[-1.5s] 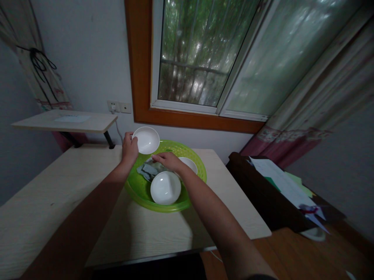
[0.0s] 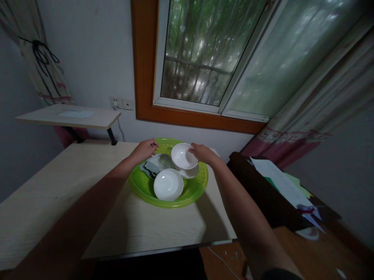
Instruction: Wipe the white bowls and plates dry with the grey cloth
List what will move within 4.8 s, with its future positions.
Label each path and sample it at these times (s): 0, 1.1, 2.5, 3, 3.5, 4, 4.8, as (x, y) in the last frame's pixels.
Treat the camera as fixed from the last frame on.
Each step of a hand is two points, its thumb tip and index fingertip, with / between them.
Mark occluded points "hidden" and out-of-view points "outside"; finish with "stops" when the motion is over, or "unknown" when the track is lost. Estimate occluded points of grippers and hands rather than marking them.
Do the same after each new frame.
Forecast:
white bowl: (184, 157) (186, 167) stops
grey cloth: (152, 166) (155, 160) (167, 157) (169, 155) (168, 154) (168, 155) (163, 154)
left hand: (156, 148)/(158, 147) (152, 155)/(154, 155) (163, 148)/(162, 148) (165, 150)/(164, 149) (165, 152)/(165, 152) (158, 152)/(159, 152) (159, 143)/(159, 143)
right hand: (190, 150)/(191, 150) (181, 150)/(180, 151) (168, 148)/(168, 153) (173, 143)/(170, 148) (173, 142)/(170, 148) (170, 146)/(172, 149) (170, 149)/(169, 149)

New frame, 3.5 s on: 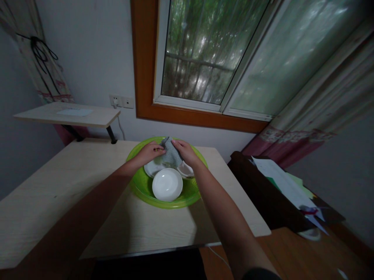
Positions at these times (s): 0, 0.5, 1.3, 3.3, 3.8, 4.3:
white bowl: (168, 184) (168, 184) (168, 184) (159, 151) (162, 145) (163, 147)
grey cloth: (168, 153) (168, 154) (163, 153) (177, 144) (157, 150) (162, 147)
left hand: (165, 151)/(165, 151) (158, 151)/(159, 151) (159, 142)/(159, 142) (158, 139)/(160, 144) (156, 136)/(157, 141) (157, 138)/(158, 142)
right hand: (173, 141)/(170, 147) (170, 145)/(172, 148) (170, 148)/(169, 148) (178, 137)/(179, 138) (155, 158)/(154, 159) (152, 164)/(158, 145)

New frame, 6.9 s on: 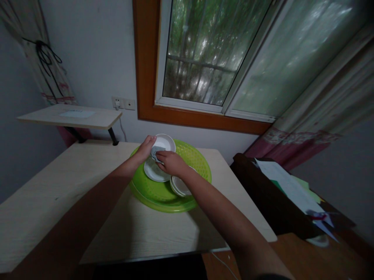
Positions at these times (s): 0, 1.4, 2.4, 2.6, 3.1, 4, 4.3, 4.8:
right hand: (158, 164)/(156, 158) (158, 165)/(159, 148) (152, 166)/(152, 158) (154, 164)/(159, 161) (154, 167)/(160, 158) (156, 165)/(162, 154) (154, 168)/(157, 156) (153, 166)/(154, 155)

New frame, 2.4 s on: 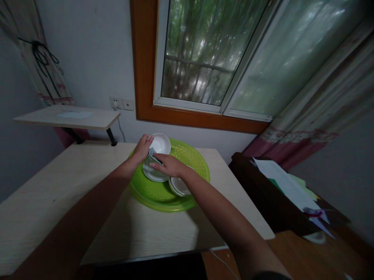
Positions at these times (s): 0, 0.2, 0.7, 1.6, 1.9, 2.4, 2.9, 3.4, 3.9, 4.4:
grey cloth: (154, 156) (155, 154) (157, 154) (160, 151) (157, 153) (155, 154) (160, 150) (155, 153) (162, 147) (156, 154)
right hand: (151, 166)/(151, 158) (153, 164)/(157, 161) (153, 167)/(158, 158) (155, 165)/(160, 154) (153, 168)/(156, 156) (152, 166)/(153, 155) (155, 163)/(160, 152) (151, 172)/(152, 154) (152, 166)/(157, 148) (157, 164)/(162, 161)

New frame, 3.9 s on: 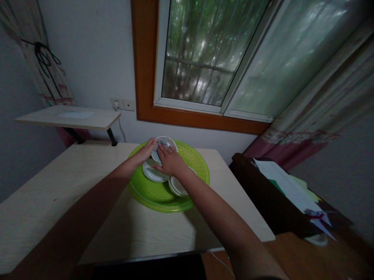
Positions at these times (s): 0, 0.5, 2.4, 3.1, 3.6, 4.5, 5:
grey cloth: (162, 147) (156, 154) (157, 150) (154, 154) (158, 152) (160, 149) (152, 155)
left hand: (156, 141)/(158, 143) (154, 138)/(156, 142) (154, 140)/(154, 136) (150, 139)/(148, 136) stops
right hand: (152, 167)/(157, 148) (157, 164)/(161, 161) (163, 158)/(162, 158) (157, 166)/(155, 156) (155, 160)/(158, 158) (156, 160)/(160, 155) (151, 166)/(150, 153)

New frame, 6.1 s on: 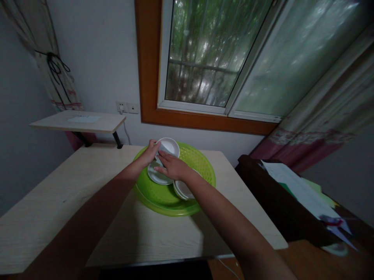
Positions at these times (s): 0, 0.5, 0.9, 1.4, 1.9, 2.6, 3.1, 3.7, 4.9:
right hand: (155, 170)/(157, 155) (157, 167)/(164, 151) (155, 170)/(165, 166) (154, 171)/(159, 153) (156, 164)/(168, 156) (157, 163)/(158, 159) (159, 158)/(158, 158) (166, 163)/(160, 158) (158, 161)/(157, 160)

